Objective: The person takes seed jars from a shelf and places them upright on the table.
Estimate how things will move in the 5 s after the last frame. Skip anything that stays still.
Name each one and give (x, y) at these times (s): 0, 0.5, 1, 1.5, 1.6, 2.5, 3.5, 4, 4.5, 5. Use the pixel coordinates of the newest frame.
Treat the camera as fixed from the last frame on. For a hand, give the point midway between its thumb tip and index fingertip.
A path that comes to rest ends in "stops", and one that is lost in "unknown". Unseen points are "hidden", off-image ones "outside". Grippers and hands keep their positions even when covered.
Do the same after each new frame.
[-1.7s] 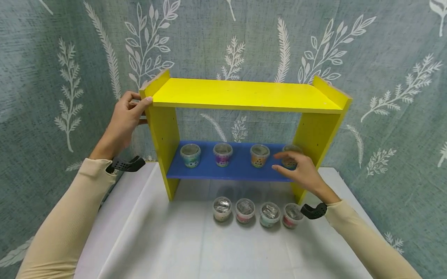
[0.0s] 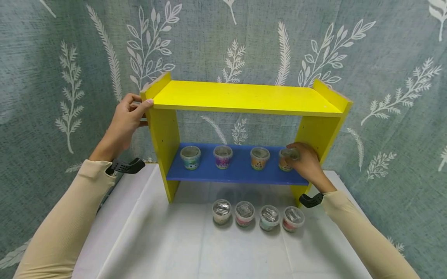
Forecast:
seed jar with orange label: (287, 159) (287, 159) (287, 159) (287, 160) (287, 160) (288, 167) (286, 179) (284, 188) (278, 197) (270, 206)
right hand: (279, 152) (279, 151) (280, 154) (280, 154) (280, 153) (281, 159) (280, 173) (277, 182) (271, 192) (263, 201)

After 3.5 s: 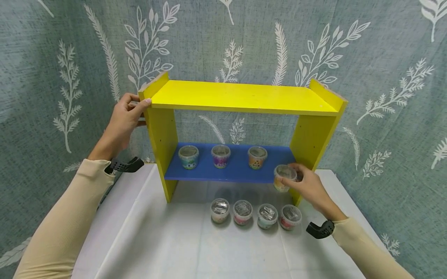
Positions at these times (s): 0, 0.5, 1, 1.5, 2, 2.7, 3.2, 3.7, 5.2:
seed jar with orange label: (284, 177) (281, 186) (275, 195) (268, 204) (263, 213) (259, 224) (258, 228) (257, 231) (258, 232)
right hand: (278, 171) (274, 181) (268, 190) (261, 199) (255, 208) (250, 220) (248, 225) (247, 229) (250, 212)

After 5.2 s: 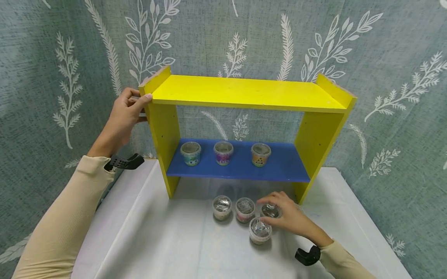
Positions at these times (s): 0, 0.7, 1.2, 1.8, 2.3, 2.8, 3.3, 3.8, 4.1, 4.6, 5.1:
right hand: (252, 210) (256, 186) (256, 174) (259, 158) (259, 150) (256, 148) (256, 148) (255, 149) (255, 149) (257, 149) (258, 152)

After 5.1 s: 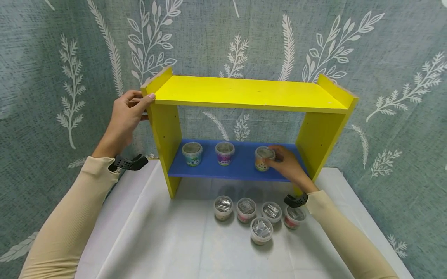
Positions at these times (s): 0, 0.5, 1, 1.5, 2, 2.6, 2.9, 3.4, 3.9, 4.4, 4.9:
seed jar with orange and yellow label: (264, 159) (264, 162) (263, 167) (261, 171) (258, 177) (257, 183) (254, 187) (250, 195) (247, 203) (243, 211) (240, 218)
right hand: (259, 152) (259, 156) (258, 161) (256, 166) (253, 171) (251, 178) (249, 182) (245, 190) (240, 197) (236, 206) (233, 213)

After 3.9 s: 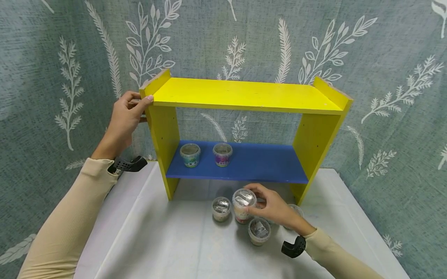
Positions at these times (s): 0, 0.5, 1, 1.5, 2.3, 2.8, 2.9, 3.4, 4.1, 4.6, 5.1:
seed jar with orange and yellow label: (244, 203) (241, 211) (238, 218) (236, 222) (236, 227) (236, 229) stops
right hand: (238, 198) (234, 207) (231, 214) (228, 220) (228, 225) (227, 228) (227, 228) (227, 229) (227, 225) (227, 214) (227, 197)

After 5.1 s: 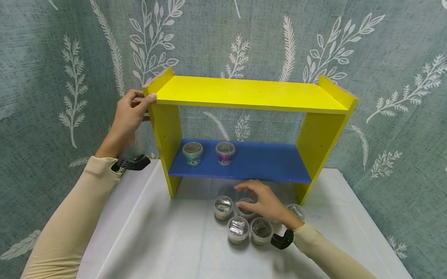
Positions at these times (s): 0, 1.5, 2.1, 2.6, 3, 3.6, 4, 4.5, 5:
right hand: (230, 196) (225, 155) (223, 148) (220, 146) (219, 147) (219, 148) (220, 148) (222, 151) (221, 154)

